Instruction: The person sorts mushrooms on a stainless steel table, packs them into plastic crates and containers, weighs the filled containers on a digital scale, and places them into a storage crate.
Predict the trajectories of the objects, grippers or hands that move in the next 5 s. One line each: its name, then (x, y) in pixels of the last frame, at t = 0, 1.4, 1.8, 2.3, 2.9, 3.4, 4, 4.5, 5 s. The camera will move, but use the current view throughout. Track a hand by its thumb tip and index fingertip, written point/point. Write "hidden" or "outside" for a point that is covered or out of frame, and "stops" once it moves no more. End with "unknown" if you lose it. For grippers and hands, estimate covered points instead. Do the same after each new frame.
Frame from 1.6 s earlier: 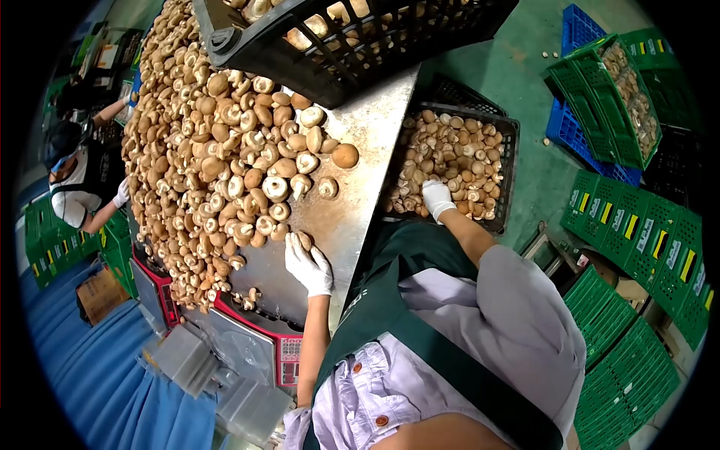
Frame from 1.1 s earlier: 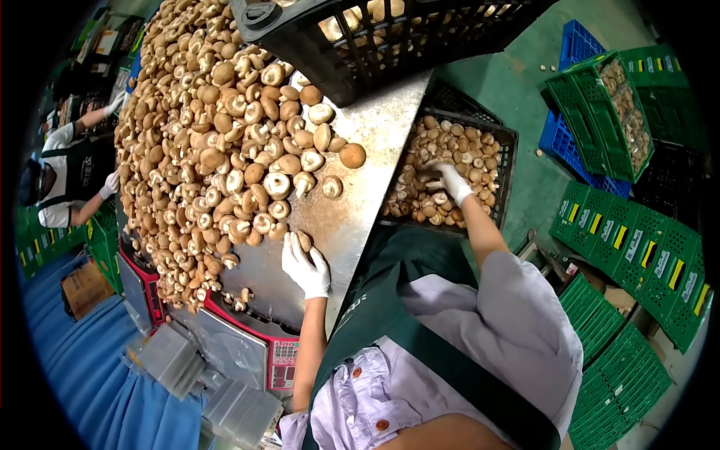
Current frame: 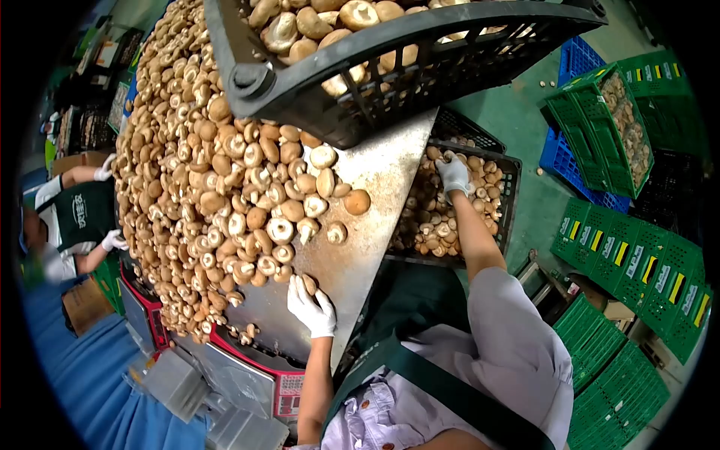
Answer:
handful of brown mushrooms: hidden hidden hidden hidden hidden hidden (479, 228) (420, 296) (425, 309)
left hand: (316, 291)/(299, 277) (323, 290)/(298, 279) (321, 290)/(297, 279) (320, 290)/(296, 279) (321, 290)/(296, 279) (322, 291)/(296, 279) (325, 290)/(298, 279) (382, 270)/(421, 264) (402, 290)/(435, 289)
right hand: (437, 159)/(448, 159) (475, 166)/(475, 164) (466, 160)/(480, 162) (481, 188)/(483, 185) (470, 197)/(481, 188) (485, 204)/(500, 188) (469, 236)/(477, 224) (428, 337)/(425, 302) (476, 177)/(477, 176)

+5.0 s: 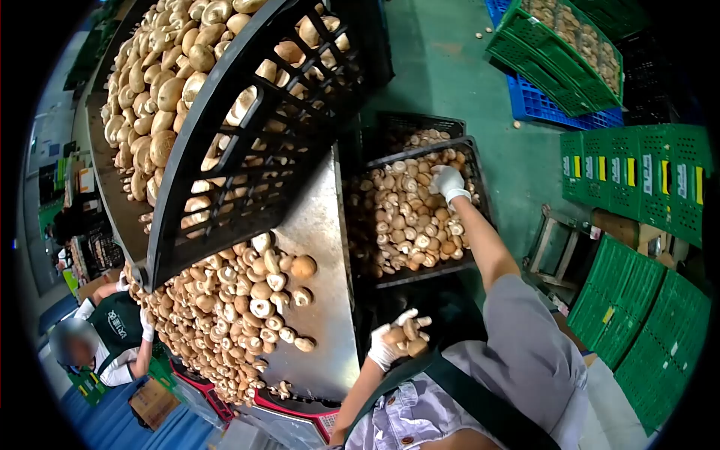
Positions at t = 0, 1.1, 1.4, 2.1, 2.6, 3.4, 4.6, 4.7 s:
handful of brown mushrooms: (406, 336) (362, 330) (325, 358) outside (295, 438) stops
handful of brown mushrooms: hidden hidden hidden hidden hidden (284, 381) (297, 368) (298, 365)
small brown mushroom: hidden hidden hidden hidden hidden (263, 345) (279, 337) (278, 343)
left hand: (381, 324)/(415, 312) (344, 330)/(358, 313) (300, 368)/(306, 351) outside (265, 407)/(254, 406) (273, 385)/(273, 375) (291, 369)/(296, 363) (292, 367)/(298, 360)
right hand: (433, 176)/(435, 172) (367, 318)/(354, 324) (314, 354)/(301, 358) (271, 348)/(267, 344) (307, 360)/(292, 346) (248, 336)/(228, 322) (270, 346)/(268, 334) (268, 348)/(269, 343)

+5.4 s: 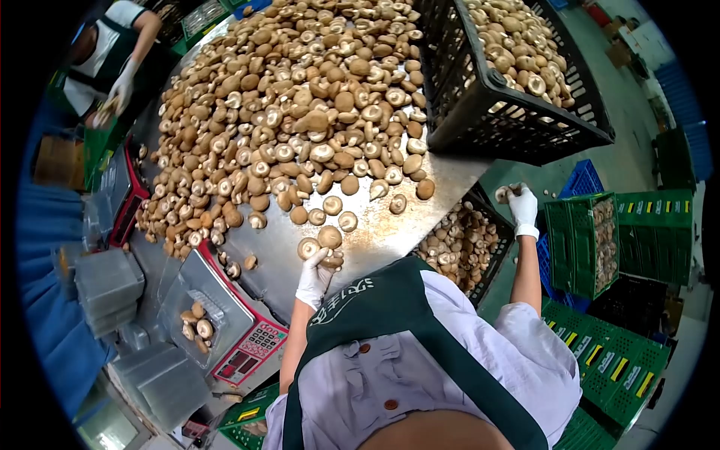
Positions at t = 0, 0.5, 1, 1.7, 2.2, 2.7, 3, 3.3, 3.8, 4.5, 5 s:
handful of brown mushrooms: (322, 246) (324, 245) (331, 247) (321, 256) (329, 261) (318, 257) (316, 257) (315, 262) (209, 335) (206, 324) (206, 324)
left hand: (323, 251)/(330, 246) (332, 250)/(328, 237) (342, 265)/(330, 233) (286, 251)/(316, 234) (298, 246)/(324, 237) (281, 246)/(309, 243) (283, 251)/(304, 243) (283, 264)/(304, 250) (202, 360)/(186, 321) (183, 357)/(164, 349) (179, 351)/(170, 346)
right hand: (508, 190)/(512, 187) (457, 199)/(461, 199) (345, 239)/(339, 228) (326, 262)/(306, 243) (319, 170)/(314, 152) (324, 187)/(314, 179) (317, 226)/(316, 212) (310, 239)/(302, 223) (296, 253)/(286, 239) (269, 258)/(269, 247) (254, 232)/(249, 215)

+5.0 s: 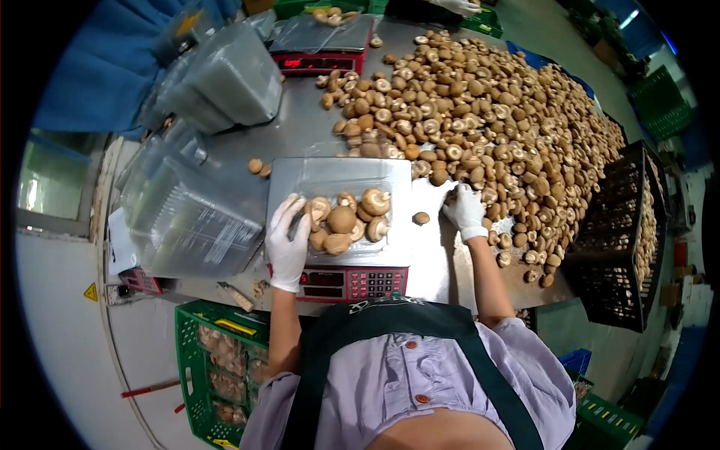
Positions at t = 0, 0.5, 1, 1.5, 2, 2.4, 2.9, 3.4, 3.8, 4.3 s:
large brown mushroom: hidden hidden hidden hidden hidden hidden hidden (515, 188) (484, 195) (382, 204)
left hand: (306, 218)/(301, 203) (321, 221)/(311, 198) (332, 232)/(318, 207) (257, 231)/(249, 214) (307, 223)/(299, 202) (311, 220)/(304, 199) (309, 220)/(302, 199) (296, 221)/(289, 202) (289, 225)/(283, 207) (288, 230)/(284, 215)
right hand: (449, 203)/(458, 189) (445, 205)/(444, 196) (354, 248)/(343, 218) (464, 215)/(468, 198) (492, 209)/(499, 200) (466, 184)/(486, 164) (441, 235)/(442, 212) (511, 194)/(515, 186) (497, 192)/(482, 187) (390, 191)/(387, 192)

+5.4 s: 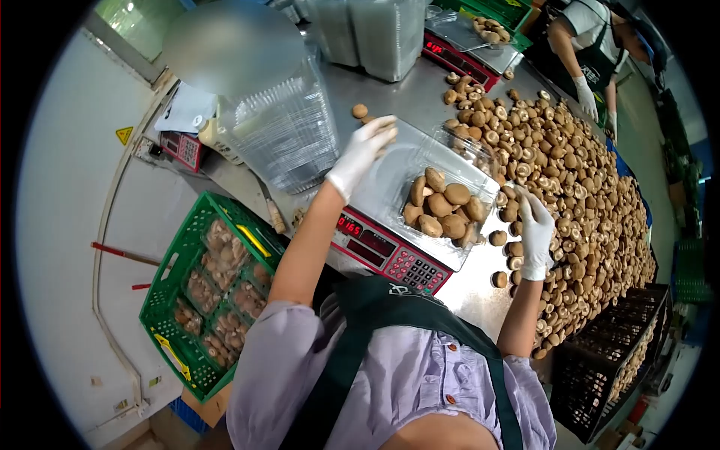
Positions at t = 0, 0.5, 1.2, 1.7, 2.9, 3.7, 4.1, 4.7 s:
clear plastic clamshell container: (444, 202) (450, 200) (446, 211) (425, 256) (198, 294) (205, 267) hidden hidden
clear plastic clamshell container: hidden hidden hidden hidden (280, 104) (280, 104) (280, 104) (294, 114)
handful of brown mushrooms: (442, 208) (442, 208) (442, 208) (424, 255) (206, 286) hidden hidden hidden
large brown mushroom: (457, 195) (457, 195) (450, 225) (445, 246) hidden hidden hidden hidden
left hand: (393, 128)/(395, 122) (422, 108)/(436, 109) (402, 219)/(401, 214) (393, 234)/(388, 212) (187, 293)/(191, 285) (168, 205)/(159, 199) (271, 119)/(271, 107) (253, 116)/(269, 99)
right hand: (522, 199)/(521, 190) (526, 235)/(524, 227) (475, 257)/(478, 253) (479, 256)/(481, 250) (362, 300)/(360, 292) (399, 288)/(401, 283) (433, 293)/(433, 290) (474, 314)/(471, 309)

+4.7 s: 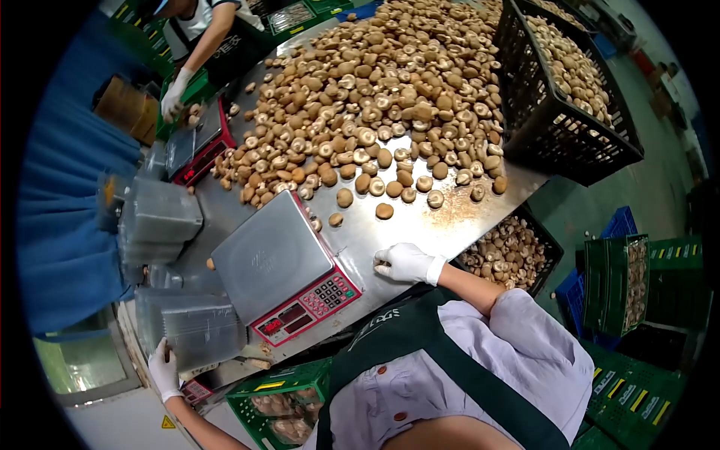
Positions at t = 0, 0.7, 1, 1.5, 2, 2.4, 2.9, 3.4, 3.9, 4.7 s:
clear plastic clamshell container: (182, 324) (160, 281) (260, 259) stops
handful of brown mushrooms: hidden hidden hidden (416, 222) (431, 222) (426, 219) (425, 219) (431, 219) (419, 214) (324, 211)
left hand: (169, 352)/(164, 338) (184, 304)/(176, 293) (273, 303)/(273, 281) (394, 209)/(411, 210) (431, 197)/(443, 199) (415, 199)/(434, 203) (402, 207)/(421, 201) (411, 199)/(435, 202) (390, 195)/(422, 197) (286, 219)/(304, 190)
right hand: (379, 268)/(380, 265) (413, 238)/(415, 237) (463, 186)/(463, 177) (439, 205)/(435, 188) (483, 166)/(489, 150) (459, 179)/(458, 162) (477, 159)/(475, 148) (449, 190)/(440, 172) (440, 154)/(435, 139) (442, 170)/(439, 163)

